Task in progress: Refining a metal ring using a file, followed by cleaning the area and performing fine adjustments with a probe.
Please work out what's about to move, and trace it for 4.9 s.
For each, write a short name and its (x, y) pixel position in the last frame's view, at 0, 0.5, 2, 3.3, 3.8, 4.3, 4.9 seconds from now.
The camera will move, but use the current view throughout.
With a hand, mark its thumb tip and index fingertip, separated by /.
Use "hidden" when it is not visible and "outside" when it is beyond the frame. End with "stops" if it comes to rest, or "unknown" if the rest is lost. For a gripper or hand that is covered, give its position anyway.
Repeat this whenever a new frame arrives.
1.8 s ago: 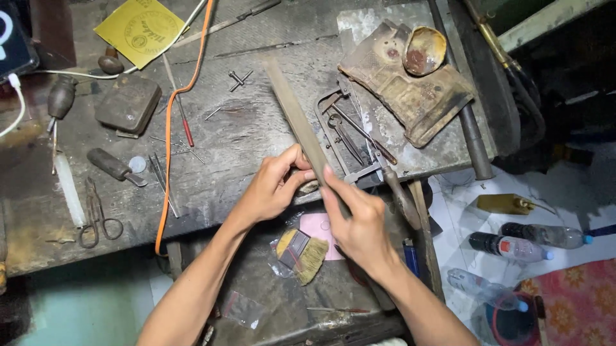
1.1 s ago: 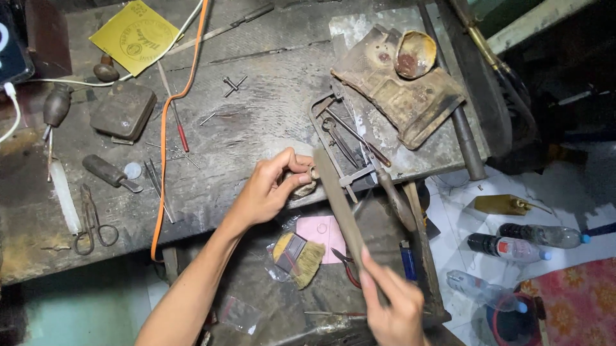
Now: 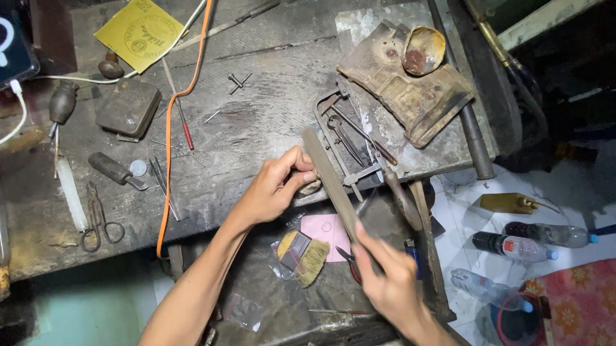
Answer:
silver metal ring: (320, 173) (321, 171) (320, 173) (298, 244) (267, 250) (283, 248) hidden
long flat metal file: (341, 202) (355, 180) (328, 153) (383, 298) stops
yellow-handled brush: (301, 255) (301, 255) (301, 255) hidden (322, 281) (333, 303) (329, 271)
left hand: (312, 173)/(304, 176) (311, 173)/(304, 177) (315, 177)/(307, 177) (294, 249)/(285, 227) (276, 254)/(265, 246) (279, 259)/(277, 257) (282, 263)/(283, 268)
right hand: (354, 253)/(357, 229) (367, 237)/(370, 215) (337, 208)/(344, 184) (299, 273)/(306, 237) (314, 279)/(337, 281) (326, 293)/(321, 267) (330, 270)/(350, 257)

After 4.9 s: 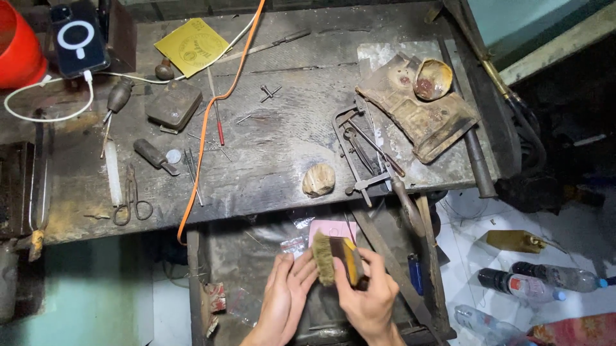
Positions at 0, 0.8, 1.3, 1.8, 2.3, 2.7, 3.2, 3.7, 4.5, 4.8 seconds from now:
silver metal ring: hidden hidden (304, 266) (304, 269) (300, 262) (300, 264) (300, 264) (293, 257) (282, 257) (279, 257)
yellow-handled brush: (336, 259) (331, 252) (395, 204) (394, 113) (363, 120) (350, 162) (354, 191) (326, 216) (291, 141) (276, 169)
jeweler's saw frame: (369, 181) (369, 181) (369, 181) (363, 122) (377, 93) stops
left hand: (290, 254)/(291, 260) (288, 251)/(300, 248) (307, 272)/(304, 277) (304, 273)/(303, 275) (303, 270)/(304, 263) (301, 271)/(300, 272) (301, 270)/(300, 270) (295, 266)/(287, 251) (287, 262)/(288, 252) (288, 263)/(280, 261)
right hand: (336, 262)/(355, 251) (331, 261)/(341, 252) (401, 211)/(414, 203) (399, 111)/(411, 112) (371, 121)/(380, 116) (385, 171)/(340, 160) (379, 209)/(354, 189) (347, 231)/(332, 215) (292, 159)/(279, 149) (292, 192)/(270, 178)

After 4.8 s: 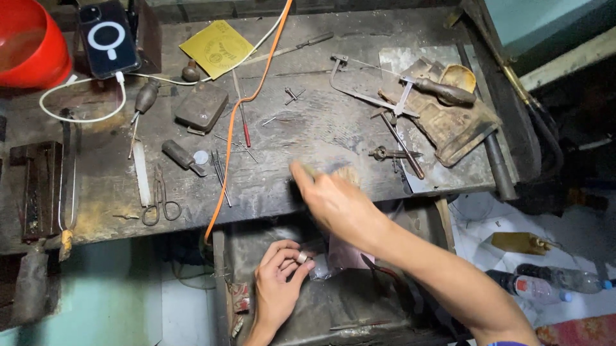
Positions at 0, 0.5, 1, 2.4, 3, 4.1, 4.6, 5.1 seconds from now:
silver metal ring: (302, 258) (310, 258) (309, 258) (304, 255) (289, 238) (297, 248) stops
yellow-handled brush: (306, 171) (328, 194) (316, 146) (297, 210) (319, 274) (345, 189) (392, 188) (322, 212)
left hand: (312, 264)/(303, 262) (313, 264)/(313, 266) (312, 262)/(309, 267) (309, 260)/(303, 247) (282, 240)/(302, 229) (305, 257)/(301, 239) stops
right hand: (321, 194)/(300, 180) (362, 234)/(323, 192) (323, 166)/(306, 146) (318, 204)/(319, 212) (330, 287)/(325, 265) (366, 206)/(338, 192) (413, 214)/(385, 186) (349, 229)/(314, 209)

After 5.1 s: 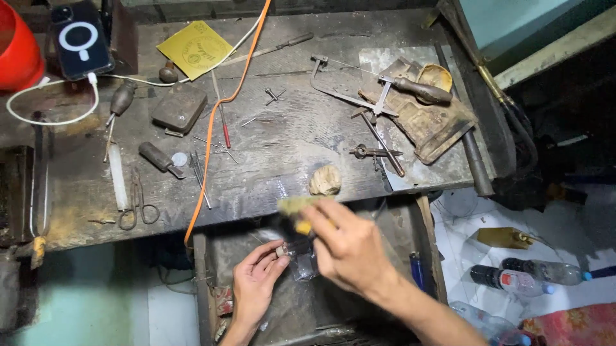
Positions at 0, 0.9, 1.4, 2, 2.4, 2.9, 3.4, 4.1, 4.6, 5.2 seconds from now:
silver metal ring: (281, 251) (281, 257) (276, 250) (293, 251) (292, 246) (280, 241) (283, 225) (344, 167) (347, 168) (348, 169)
long flat metal file: (389, 255) (389, 255) (389, 255) (389, 255) (389, 255) (389, 255) (389, 255) (403, 233) (395, 238) (389, 237)
yellow-handled brush: (301, 213) (272, 168) (272, 217) (327, 249) (334, 224) (312, 125) (294, 124) stops
left hand: (287, 260)/(282, 242) (290, 265)/(276, 239) (280, 257)/(279, 257) (289, 252)/(292, 243) (289, 249)/(293, 239) (282, 253)/(271, 245) (288, 237)/(288, 229) (347, 178)/(342, 153) (347, 176)/(345, 155) (347, 171)/(348, 161)
right hand: (330, 229)/(293, 210) (309, 192)/(273, 161) (318, 224)/(268, 211) (328, 267)/(335, 245) (340, 247)/(340, 223) (324, 116)/(339, 102) (339, 160)/(337, 147) (384, 263)/(384, 257) (393, 271)/(397, 250) unknown

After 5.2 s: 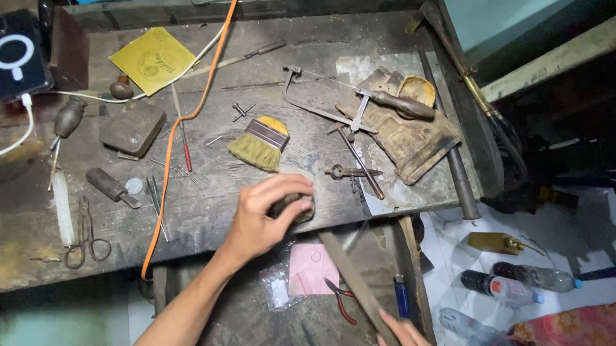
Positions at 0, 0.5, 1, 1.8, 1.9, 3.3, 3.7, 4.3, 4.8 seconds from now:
silver metal ring: (315, 201) (317, 201) hidden hidden hidden hidden (286, 276) (291, 280) (295, 283)
long flat metal file: (362, 274) (358, 271) (353, 249) (356, 260) stops
metal dividers: (351, 172) (351, 172) (360, 175) (152, 178) (152, 176) (131, 166) stops
orange cable: (180, 119) (180, 119) (180, 119) (169, 122) (167, 120) stops
left hand: (311, 206)/(312, 195) (316, 208)/(313, 196) (345, 183)/(337, 168) (161, 188)/(142, 182) (154, 186)/(129, 177) (71, 198)/(43, 193) (293, 283)/(293, 266) (291, 286)/(291, 277) (301, 290)/(296, 277)

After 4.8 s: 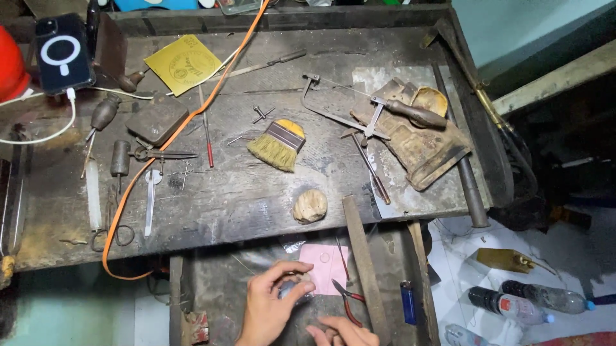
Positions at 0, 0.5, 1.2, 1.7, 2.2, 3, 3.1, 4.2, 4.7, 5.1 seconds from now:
silver metal ring: (304, 278) (294, 243) (280, 192) stops
metal dividers: (161, 155) (161, 155) (161, 155) (161, 155) (172, 160) hidden hidden (144, 189) stops
orange cable: (192, 115) (192, 115) (192, 115) (192, 115) (193, 114) (193, 114) (193, 114) hidden hidden outside
left hand: (311, 282)/(307, 270) (328, 227)/(340, 221) (251, 192)/(245, 180) (152, 180)/(134, 172) (155, 169)/(154, 148) (124, 175)/(118, 164) (124, 177)/(109, 165) unknown
right hand: (310, 324)/(318, 318) (346, 312)/(350, 297) (359, 301)/(360, 294) (360, 298)/(358, 297) (360, 296)/(358, 296) (361, 294)/(358, 293) stops

